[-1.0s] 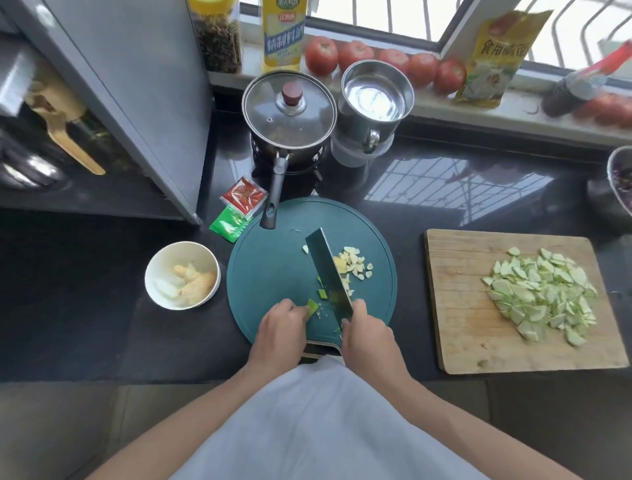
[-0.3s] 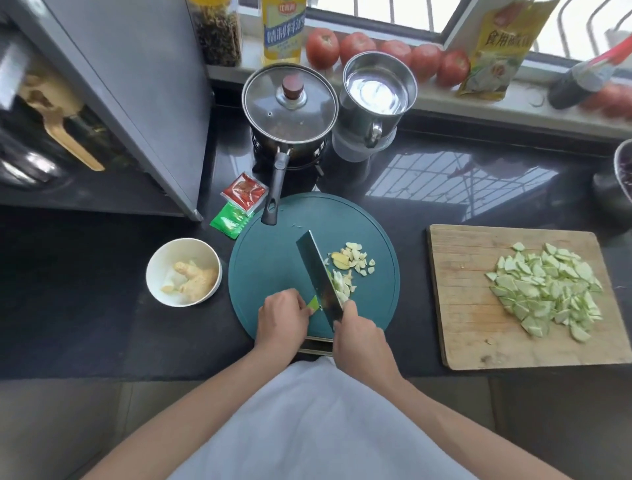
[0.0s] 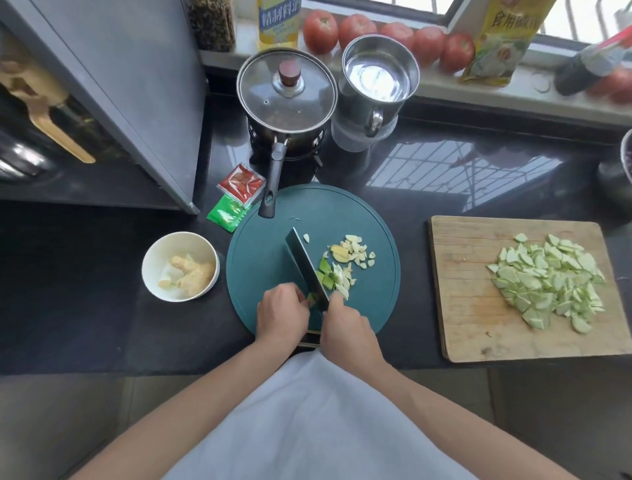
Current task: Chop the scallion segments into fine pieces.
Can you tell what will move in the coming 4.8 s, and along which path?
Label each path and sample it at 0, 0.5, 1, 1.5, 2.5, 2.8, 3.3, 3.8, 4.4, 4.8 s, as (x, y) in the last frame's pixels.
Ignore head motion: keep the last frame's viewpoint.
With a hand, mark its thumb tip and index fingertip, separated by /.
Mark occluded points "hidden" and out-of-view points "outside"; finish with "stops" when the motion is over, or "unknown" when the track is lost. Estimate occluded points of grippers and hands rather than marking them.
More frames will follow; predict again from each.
steel cleaver with wooden handle: (309, 271) (320, 272) (313, 283) (324, 257) (340, 261) (313, 261) (361, 256) (374, 263) (373, 278) (398, 286)
green scallion segments: (312, 299) (313, 296) (314, 300) hidden hidden (332, 270) stops
left hand: (307, 296)/(302, 304) (306, 298)/(305, 307) (301, 294)/(300, 297) (304, 295)/(302, 309) (274, 329)/(270, 326) (268, 331)/(263, 329) (255, 374)/(267, 343) (317, 333)/(374, 291) (316, 310)/(367, 274) (323, 253)/(314, 250)
right hand: (332, 318)/(334, 317) (337, 315)/(345, 316) (339, 336)/(340, 330) (340, 296)/(348, 298) (371, 282)/(382, 281) (333, 298)/(336, 303) (373, 284)/(371, 272) (389, 301)/(372, 291) (401, 317)/(380, 307) (419, 318)/(416, 324)

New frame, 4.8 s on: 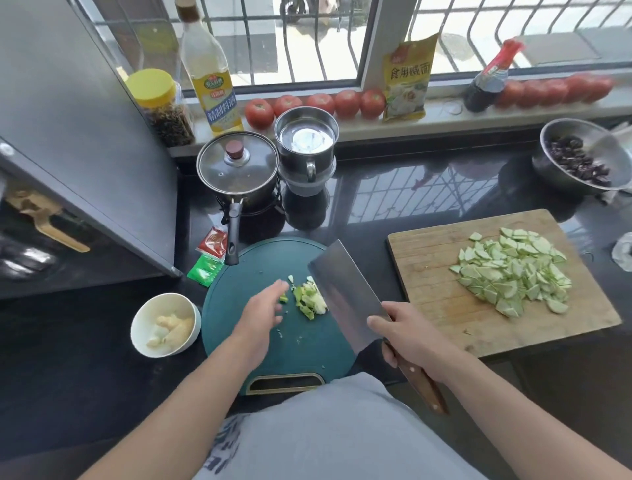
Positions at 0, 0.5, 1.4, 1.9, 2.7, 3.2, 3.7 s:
steel cleaver with wooden handle: (351, 299) (301, 314) (329, 326) (325, 296) (302, 332) (311, 348) (323, 360)
left hand: (284, 285)/(282, 285) (229, 288)/(283, 292) (279, 342)/(298, 288) (240, 280)/(286, 293) (225, 361)/(227, 336) (273, 314)/(283, 298) (271, 316)/(270, 295)
right hand: (374, 323)/(373, 330) (328, 329)/(335, 341) (379, 364)/(362, 353) (353, 324)/(357, 338) (357, 362)/(334, 345) (358, 379)/(333, 358) (379, 386)/(354, 368)

